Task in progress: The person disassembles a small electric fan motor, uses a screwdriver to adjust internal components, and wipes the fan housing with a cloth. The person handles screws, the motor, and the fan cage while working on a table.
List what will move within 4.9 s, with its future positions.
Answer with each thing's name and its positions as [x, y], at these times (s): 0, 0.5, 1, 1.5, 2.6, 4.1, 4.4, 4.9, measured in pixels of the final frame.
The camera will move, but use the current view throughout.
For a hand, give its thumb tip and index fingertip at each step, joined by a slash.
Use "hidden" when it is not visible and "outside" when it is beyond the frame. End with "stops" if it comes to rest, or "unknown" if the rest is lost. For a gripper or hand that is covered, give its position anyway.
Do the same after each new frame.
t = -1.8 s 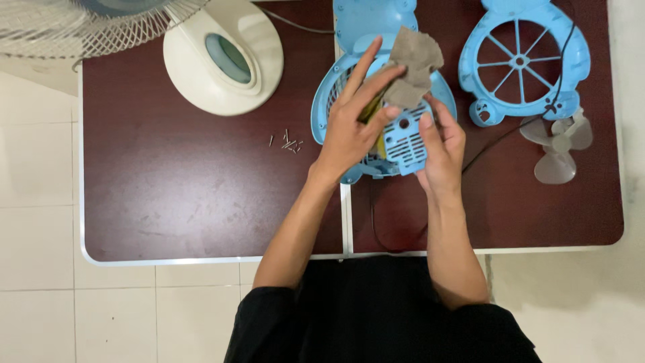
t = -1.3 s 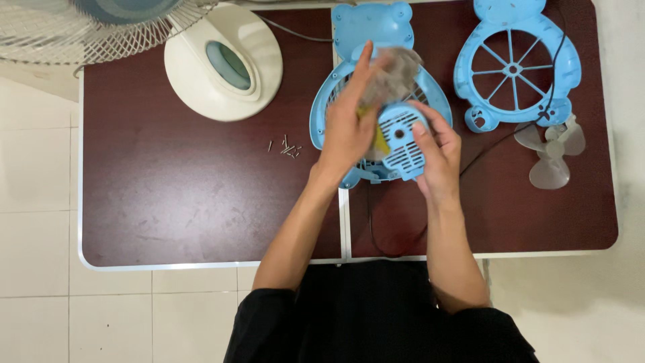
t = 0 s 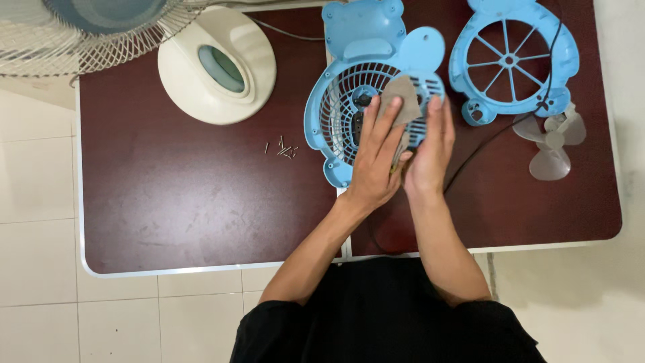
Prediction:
gray and yellow cloth: [400, 109] [377, 66] [391, 89] [386, 91] [382, 122] [403, 130] [393, 126] [372, 118]
blue slotted motor cover: [419, 93] [401, 85] [403, 85] [410, 85] [392, 93] [418, 98] [405, 104] [393, 107]
left hand: [415, 146]/[409, 114] [384, 90]/[374, 52] [400, 99]/[388, 59] [392, 117]/[384, 87] [388, 112]/[403, 87] [415, 144]/[419, 115] [414, 158]/[410, 106] [372, 113]/[352, 95]
right hand: [437, 101]/[423, 84] [410, 112]/[394, 102] [399, 116]/[392, 91] [386, 129]/[413, 83] [385, 138]/[398, 92] [454, 93]/[403, 89] [441, 100]/[402, 93] [421, 113]/[397, 92]

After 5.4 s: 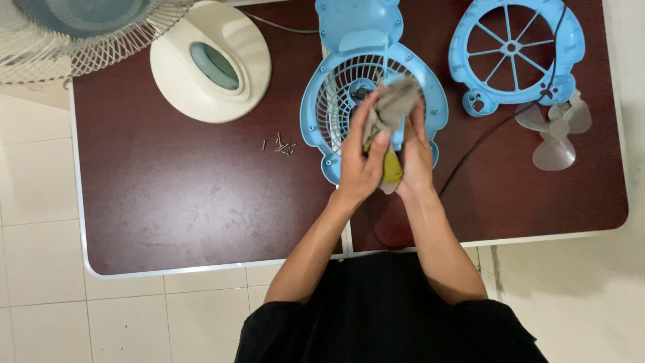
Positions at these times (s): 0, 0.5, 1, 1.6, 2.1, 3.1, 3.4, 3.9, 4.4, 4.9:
gray and yellow cloth: [389, 121] [352, 104] [378, 123] [360, 105] [357, 123] [352, 123] [340, 120] [360, 125] [393, 111] [389, 94]
blue slotted motor cover: [398, 126] [383, 101] [379, 111] [379, 131] [377, 127] [379, 122] [374, 133] [383, 110] [416, 94] [412, 102]
left hand: [388, 132]/[374, 99] [355, 108]/[349, 94] [373, 121]/[380, 98] [357, 93]/[338, 81] [347, 117]/[366, 91] [355, 103]/[346, 73] [340, 90]/[341, 90] [360, 111]/[337, 110] [403, 146]/[399, 111] [385, 130]/[383, 96]
right hand: [411, 113]/[411, 94] [394, 119]/[402, 86] [383, 129]/[396, 93] [392, 135]/[395, 100] [381, 145]/[387, 108] [387, 136]/[392, 103] [383, 146]/[388, 112] [405, 126]/[400, 103] [426, 118]/[427, 93] [425, 116]/[418, 95]

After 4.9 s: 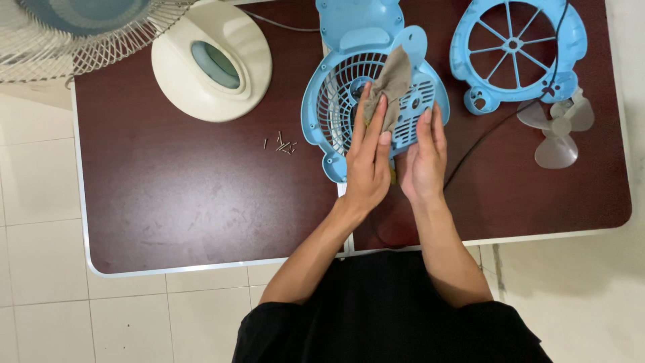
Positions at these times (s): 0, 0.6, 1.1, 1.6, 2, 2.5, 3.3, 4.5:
gray and yellow cloth: [390, 91] [373, 85] [350, 96] [327, 107] [349, 99] [365, 88] [382, 92] [346, 88]
blue slotted motor cover: [414, 99] [405, 96] [381, 109] [369, 112] [391, 109] [385, 108] [385, 115] [379, 117]
left hand: [386, 127]/[385, 93] [380, 123]/[376, 90] [362, 109]/[363, 87] [321, 109]/[327, 101] [378, 119]/[379, 100] [366, 109]/[358, 81] [375, 107]/[347, 70] [341, 88]/[336, 75]
right hand: [427, 113]/[420, 92] [423, 110]/[418, 85] [393, 122]/[411, 89] [382, 131]/[398, 104] [377, 129]/[396, 103] [380, 135]/[390, 97] [379, 136]/[395, 105] [381, 141]/[403, 97]

